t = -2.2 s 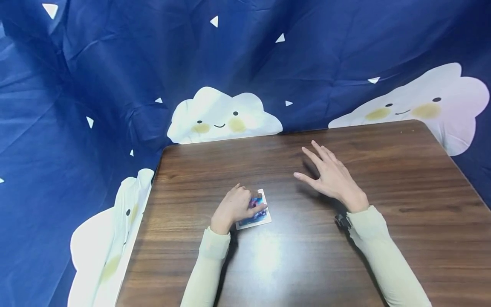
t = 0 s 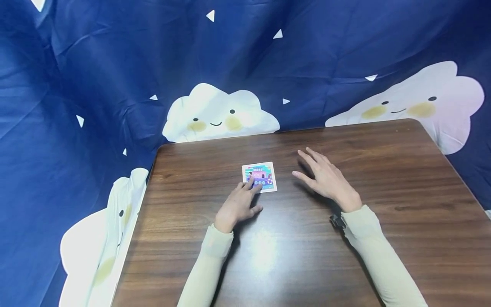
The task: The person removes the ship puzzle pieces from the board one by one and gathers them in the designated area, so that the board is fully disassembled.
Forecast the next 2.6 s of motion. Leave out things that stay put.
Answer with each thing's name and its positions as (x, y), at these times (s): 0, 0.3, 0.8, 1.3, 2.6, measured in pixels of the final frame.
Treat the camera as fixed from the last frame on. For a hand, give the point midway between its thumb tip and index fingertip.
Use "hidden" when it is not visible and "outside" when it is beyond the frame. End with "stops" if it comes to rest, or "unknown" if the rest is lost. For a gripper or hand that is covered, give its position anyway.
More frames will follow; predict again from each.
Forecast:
right hand: (302, 162) (298, 168) (275, 170) (263, 169) (257, 167)

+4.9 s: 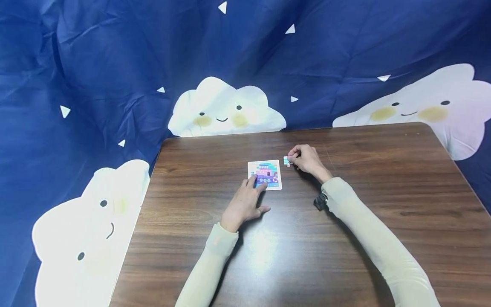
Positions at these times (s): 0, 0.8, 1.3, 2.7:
right hand: (295, 157) (295, 153) (283, 150) (264, 168)

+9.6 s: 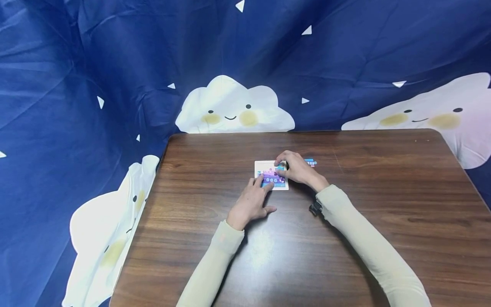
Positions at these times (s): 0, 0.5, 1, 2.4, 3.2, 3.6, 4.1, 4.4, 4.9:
turquoise corner puzzle piece: (280, 167) (280, 167) (280, 168) (282, 164) (303, 158) (315, 158) (321, 162) (322, 161) (326, 161)
right hand: (281, 168) (281, 171) (281, 171) (286, 163) (311, 156) (321, 155) (328, 158) stops

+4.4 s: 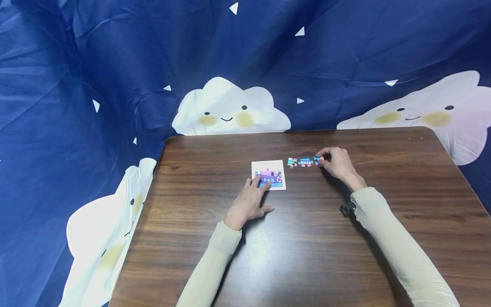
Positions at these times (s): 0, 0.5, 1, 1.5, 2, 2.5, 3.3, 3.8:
right hand: (324, 158) (323, 160) (321, 160) (303, 161) (280, 165) (272, 169) (269, 171) (268, 172)

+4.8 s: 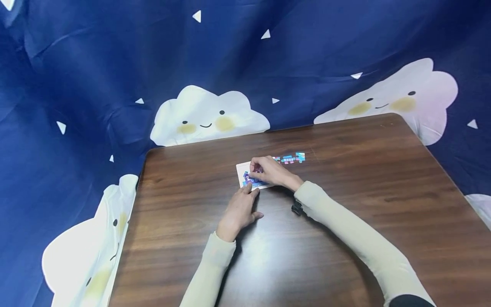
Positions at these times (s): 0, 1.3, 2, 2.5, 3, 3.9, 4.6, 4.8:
purple and blue edge puzzle piece: (249, 176) (273, 167) (277, 173) (277, 173) (277, 174) hidden hidden hidden
right hand: (256, 174) (279, 163) (283, 169) (284, 170) (285, 169) (261, 168) (256, 168) (256, 169)

